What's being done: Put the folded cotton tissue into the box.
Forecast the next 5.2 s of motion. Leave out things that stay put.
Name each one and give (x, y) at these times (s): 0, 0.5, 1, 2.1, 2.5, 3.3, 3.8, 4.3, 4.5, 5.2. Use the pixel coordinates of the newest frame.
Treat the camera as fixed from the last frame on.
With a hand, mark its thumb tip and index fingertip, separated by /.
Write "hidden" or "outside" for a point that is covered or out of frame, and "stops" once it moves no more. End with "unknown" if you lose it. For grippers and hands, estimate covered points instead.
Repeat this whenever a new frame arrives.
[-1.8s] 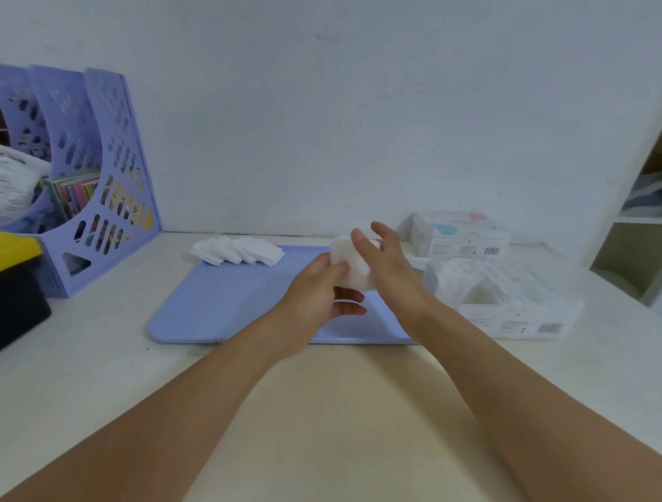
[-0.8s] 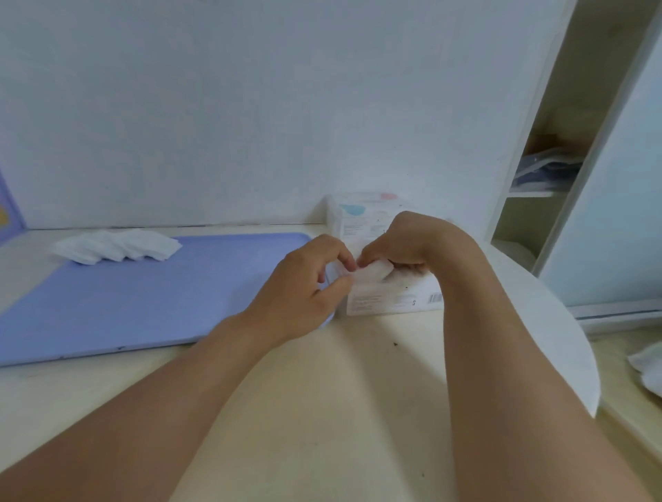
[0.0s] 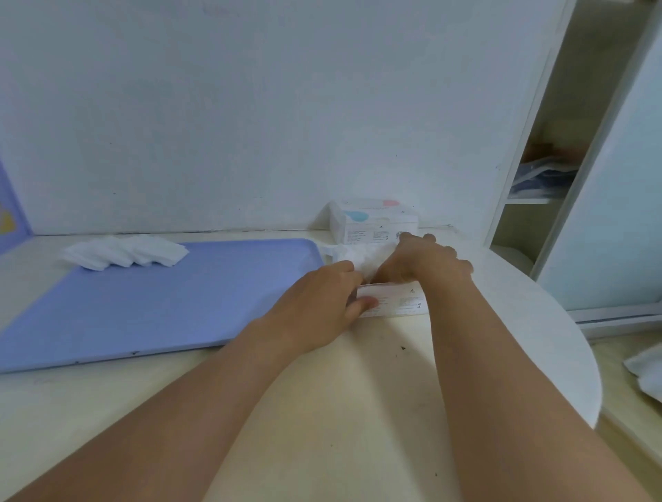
stack of folded white cotton tissues: (155, 249) (155, 249) (155, 249) (132, 249) (124, 248) (239, 254) (288, 242) (276, 258) stops
left hand: (373, 297)/(351, 302) (373, 299)/(357, 301) (277, 234)/(283, 231) (103, 279)/(103, 271) (104, 282)/(106, 273) (240, 247)/(250, 239) (265, 268)/(271, 246) (252, 261)/(278, 244) (252, 258)/(278, 247) (268, 279)/(272, 243)
right hand: (372, 281)/(408, 238) (366, 282)/(388, 231) (326, 199)/(334, 173) (147, 258)/(166, 254) (152, 254)/(151, 251) (224, 233)/(233, 232) (288, 220)/(285, 226) (274, 245)/(270, 237) (268, 243)/(265, 239) (273, 241)/(272, 239)

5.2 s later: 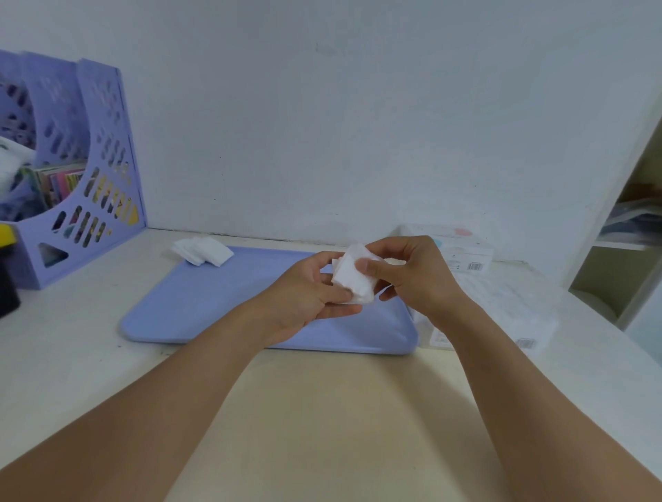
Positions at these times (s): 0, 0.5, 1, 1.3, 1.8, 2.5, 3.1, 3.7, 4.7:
stack of folded white cotton tissues: (355, 274) (354, 283) (355, 287) (336, 284) (337, 271) (341, 269) (431, 243) hidden hidden
left hand: (353, 295)/(356, 262) (345, 295)/(363, 273) (360, 282)/(377, 279) (342, 301)/(355, 284) (341, 270)/(332, 248) (331, 254)/(342, 260) (395, 318)/(388, 262) (445, 319)/(441, 310) (441, 316)/(442, 318)
right hand: (360, 261)/(360, 259) (355, 274)/(354, 266) (355, 221)/(349, 232) (323, 262)/(317, 254) (343, 266)/(341, 239) (336, 266)/(340, 249) (421, 229)/(422, 237) (446, 300)/(465, 302) (435, 306)/(465, 262)

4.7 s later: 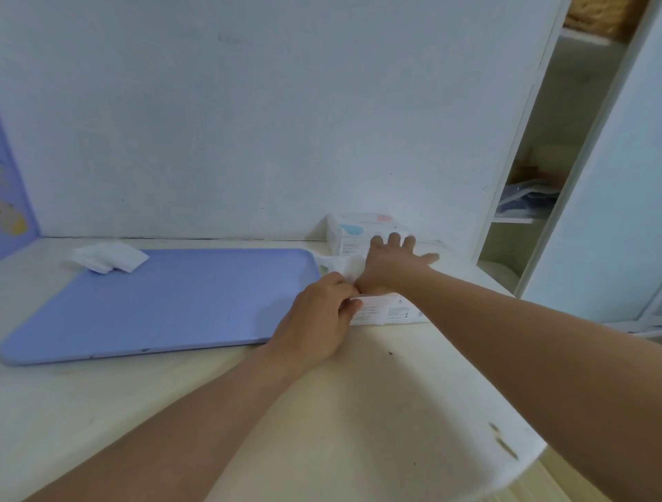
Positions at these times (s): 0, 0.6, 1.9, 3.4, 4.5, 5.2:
stack of folded white cotton tissues: (110, 257) (110, 257) (151, 270) (251, 256) (251, 256) (234, 271)
left hand: (356, 296)/(358, 298) (274, 235)/(273, 231) (138, 263)/(144, 261) (230, 254)/(242, 251) (226, 253)/(255, 252) (234, 265)/(252, 259)
right hand: (356, 288)/(382, 244) (288, 234)/(296, 218) (150, 269)/(150, 252) (261, 263)/(265, 254) (260, 261)/(263, 214) (233, 271)/(228, 241)

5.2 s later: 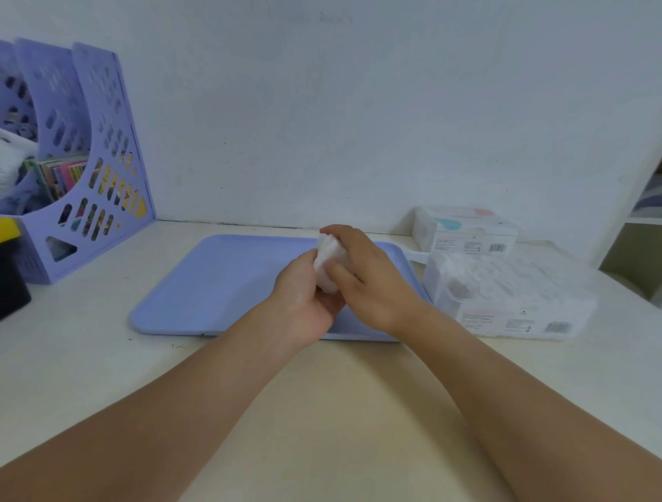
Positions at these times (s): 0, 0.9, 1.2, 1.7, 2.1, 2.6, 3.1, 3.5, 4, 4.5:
stack of folded white cotton tissues: (331, 261) (468, 276) (456, 285) (458, 294) (454, 295) (450, 292) hidden hidden hidden hidden
clear plastic tissue box with hinged lid: (508, 296) (508, 296) (508, 296) (508, 296) (508, 296) (508, 296) (508, 296) (511, 309) (519, 306) (515, 298)
left hand: (331, 256)/(349, 250) (431, 290)/(435, 275) (444, 309)/(436, 265) (467, 308)/(458, 282) (464, 308)/(454, 288) (465, 309)/(455, 280) (432, 245)/(422, 259) (444, 268)/(426, 231) (477, 274)/(470, 275) (494, 289)/(489, 268)
right hand: (332, 262)/(326, 230) (458, 258)/(462, 275) (452, 276)/(456, 290) (469, 291)/(477, 290) (464, 296)/(473, 296) (476, 291)/(476, 295) (571, 259)/(540, 284) (571, 292)/(550, 267) (562, 284)/(558, 279) (541, 285)/(529, 270)

